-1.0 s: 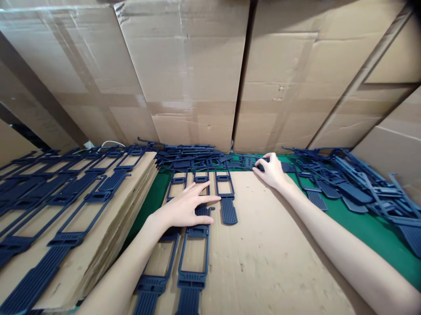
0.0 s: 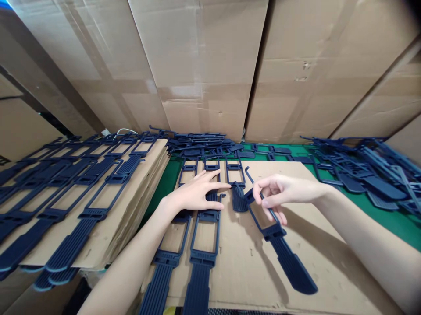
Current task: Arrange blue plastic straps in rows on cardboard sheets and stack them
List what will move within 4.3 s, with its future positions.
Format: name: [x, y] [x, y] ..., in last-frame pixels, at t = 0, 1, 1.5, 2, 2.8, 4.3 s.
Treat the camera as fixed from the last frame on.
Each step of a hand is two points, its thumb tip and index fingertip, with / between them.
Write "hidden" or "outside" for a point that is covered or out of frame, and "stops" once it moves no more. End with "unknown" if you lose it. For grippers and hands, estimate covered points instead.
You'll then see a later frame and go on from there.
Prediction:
blue plastic strap: [274, 233] [257, 247] [258, 254] [258, 258] [247, 254] [244, 255]
right hand: [263, 206]/[262, 204] [256, 219]/[254, 217] [245, 197]/[245, 197] [245, 227]/[253, 211] [238, 221]/[251, 209] [308, 163]/[306, 160]

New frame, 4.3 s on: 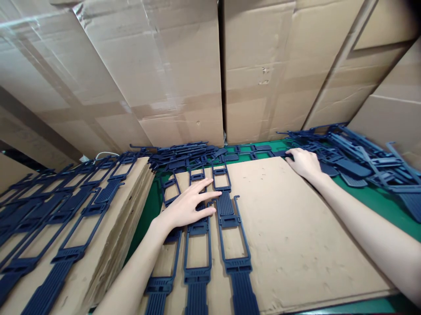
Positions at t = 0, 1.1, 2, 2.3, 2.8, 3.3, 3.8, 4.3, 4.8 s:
blue plastic strap: hidden [329, 159] [279, 175] [266, 186] [268, 187] [267, 186] [265, 187] [255, 185] [244, 187]
left hand: [215, 210]/[221, 194] [204, 198]/[207, 180] [203, 200]/[210, 184] [190, 183]/[195, 169] [176, 183]/[167, 167] [177, 185]/[172, 166] [173, 190]/[176, 168] [179, 185]/[179, 170] [185, 181]/[181, 172]
right hand: [288, 157]/[286, 154] [327, 161]/[335, 156] [288, 181]/[283, 172] [276, 198]/[273, 192] [277, 202]/[275, 196] [277, 202]/[275, 197] [272, 208]/[270, 199] [262, 209]/[259, 205] [256, 211]/[252, 207]

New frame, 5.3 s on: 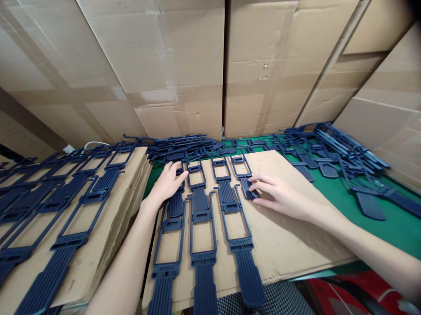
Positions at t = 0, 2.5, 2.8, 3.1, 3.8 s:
blue plastic strap: hidden hidden [308, 198] [313, 229] [309, 238]

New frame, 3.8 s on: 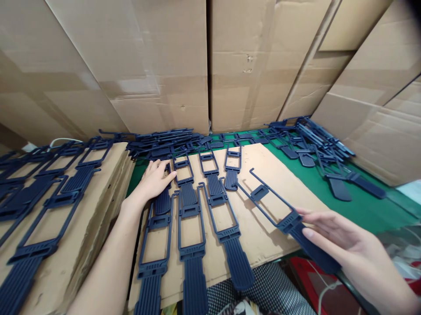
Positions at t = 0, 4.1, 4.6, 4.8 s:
blue plastic strap: [289, 222] [259, 216] [255, 220] [256, 221]
right hand: [306, 232]/[306, 221] [243, 193]/[233, 182] [240, 196]/[230, 184] [239, 197]/[230, 185]

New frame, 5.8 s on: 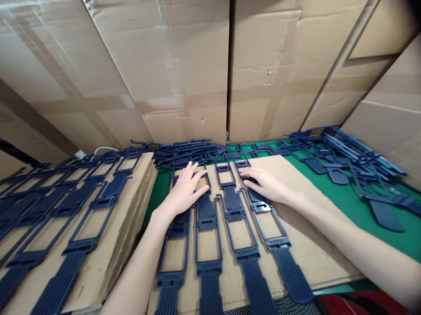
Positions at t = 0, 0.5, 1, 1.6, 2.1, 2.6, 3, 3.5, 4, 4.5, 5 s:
left hand: [207, 187]/[206, 173] [212, 193]/[212, 180] stops
right hand: [245, 181]/[239, 178] [246, 182]/[242, 180] [248, 182]/[246, 182] [249, 182]/[245, 182] [258, 174]/[254, 179] [253, 185]/[247, 183] [252, 188]/[246, 186] [251, 187]/[245, 190] [252, 186]/[246, 188] [303, 161]/[311, 158] [304, 161]/[315, 163]

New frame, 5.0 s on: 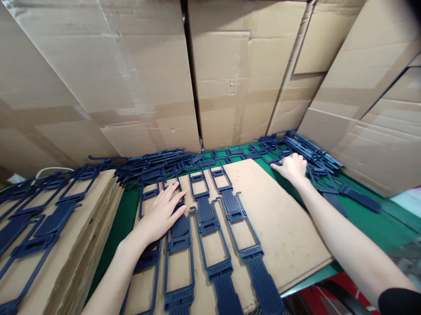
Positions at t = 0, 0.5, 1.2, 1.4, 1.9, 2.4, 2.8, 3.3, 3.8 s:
blue plastic strap: [280, 158] [277, 149] [295, 141] [295, 142] [269, 148] [266, 150] [258, 178] [254, 183] [250, 184]
right hand: [272, 164]/[281, 165] [279, 156]/[286, 149] [300, 139]/[299, 133] [305, 140]/[314, 129] [287, 152]/[290, 150] [277, 147]/[277, 148] [277, 193]/[273, 185] [259, 204]/[255, 192] [259, 206]/[254, 191]

